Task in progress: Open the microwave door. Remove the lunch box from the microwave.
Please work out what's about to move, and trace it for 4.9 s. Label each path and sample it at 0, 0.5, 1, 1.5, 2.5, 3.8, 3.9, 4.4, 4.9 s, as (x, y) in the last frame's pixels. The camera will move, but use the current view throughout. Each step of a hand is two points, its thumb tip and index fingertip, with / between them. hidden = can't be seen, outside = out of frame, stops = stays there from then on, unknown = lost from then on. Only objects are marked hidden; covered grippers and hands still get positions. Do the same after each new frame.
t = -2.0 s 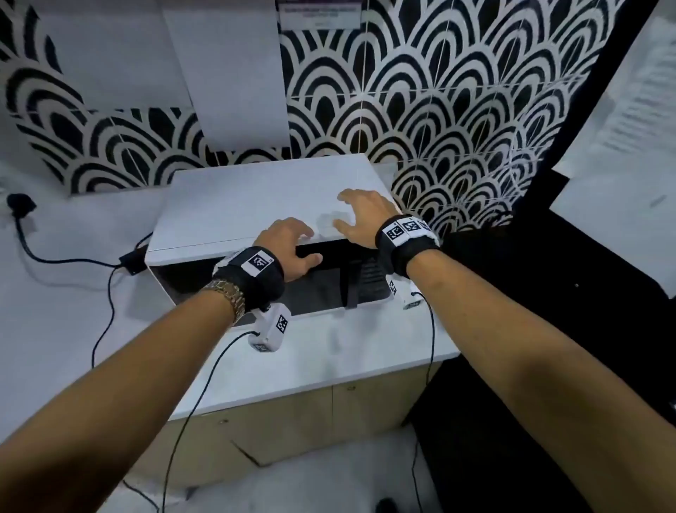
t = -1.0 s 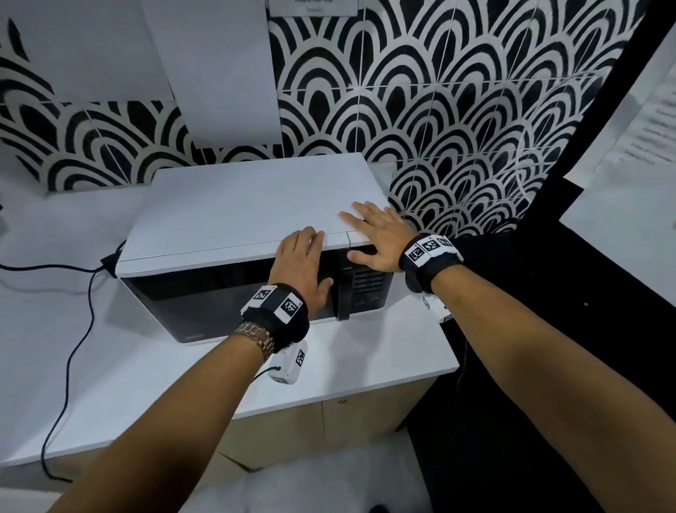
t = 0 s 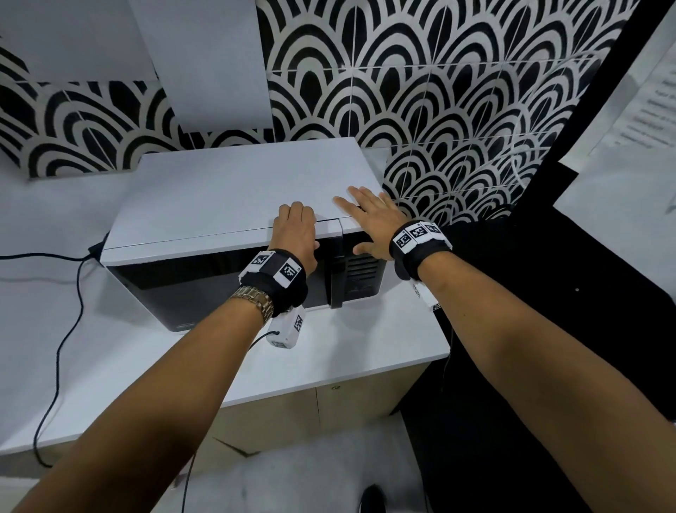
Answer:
microwave door: (227, 279) (226, 280) (224, 281) (223, 287) (201, 350) (101, 390) stops
left hand: (314, 242)/(309, 218) (315, 243)/(311, 218) (349, 274)/(331, 286) (351, 290)/(345, 294) (267, 499)/(242, 503) (155, 372)/(158, 350) (210, 350)/(202, 326) (216, 255)/(216, 264) (229, 260)/(224, 272)
right hand: (356, 248)/(340, 196) (356, 250)/(340, 196) (356, 249)/(341, 196) (359, 248)/(342, 195) (288, 277)/(287, 227) (250, 261)/(274, 265) (253, 260)/(276, 265) (267, 265)/(278, 248) (259, 249)/(278, 252)

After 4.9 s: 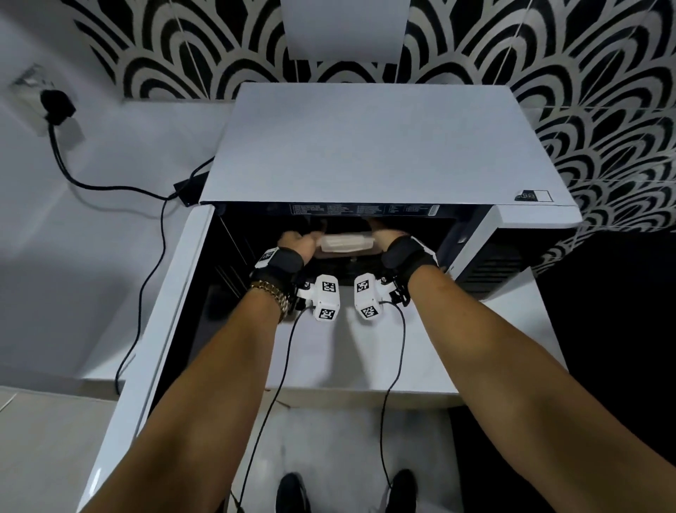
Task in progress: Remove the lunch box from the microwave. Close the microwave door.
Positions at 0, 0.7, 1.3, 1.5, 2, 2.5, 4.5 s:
microwave door: (169, 333) (169, 333) (169, 333) (169, 333) (169, 333) (169, 333) (247, 345)
beige lunch box with translucent lid: (346, 239) (348, 282) (408, 340) (455, 356) (524, 348) (524, 346) (526, 360)
left hand: (323, 229)/(314, 241) (336, 298)/(296, 266) (412, 360)/(361, 313) (452, 380)/(399, 328) (521, 376)/(465, 321) (524, 373)/(469, 320) outside
right hand: (358, 221)/(374, 226) (347, 282)/(387, 250) (414, 344)/(434, 313) (460, 356)/(468, 338) (530, 343)/(534, 335) (527, 341)/(540, 330) (488, 203)/(484, 180)

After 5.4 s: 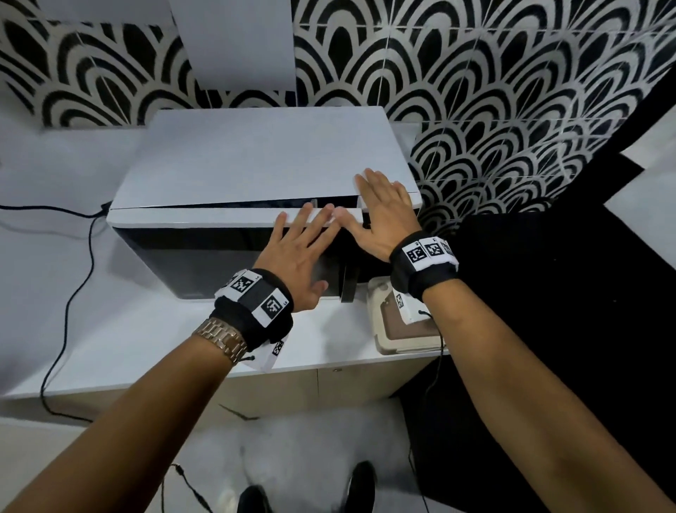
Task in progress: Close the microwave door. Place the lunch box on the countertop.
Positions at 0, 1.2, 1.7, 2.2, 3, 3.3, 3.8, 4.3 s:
beige lunch box with translucent lid: (407, 316) (407, 316) (407, 310) (351, 343) (95, 335) (98, 302) (89, 293) (90, 294)
left hand: (329, 284)/(339, 215) (358, 284)/(351, 217) (397, 320)/(372, 311) (338, 362)/(321, 345) (79, 357)/(73, 351) (85, 321)/(79, 313) (75, 305)/(79, 297) (80, 305)/(83, 298)
right hand: (338, 212)/(359, 178) (354, 234)/(373, 193) (408, 304)/(439, 283) (345, 344)/(390, 316) (89, 340)/(154, 294) (88, 306)/(142, 267) (84, 297)/(138, 261) (83, 296)/(140, 261)

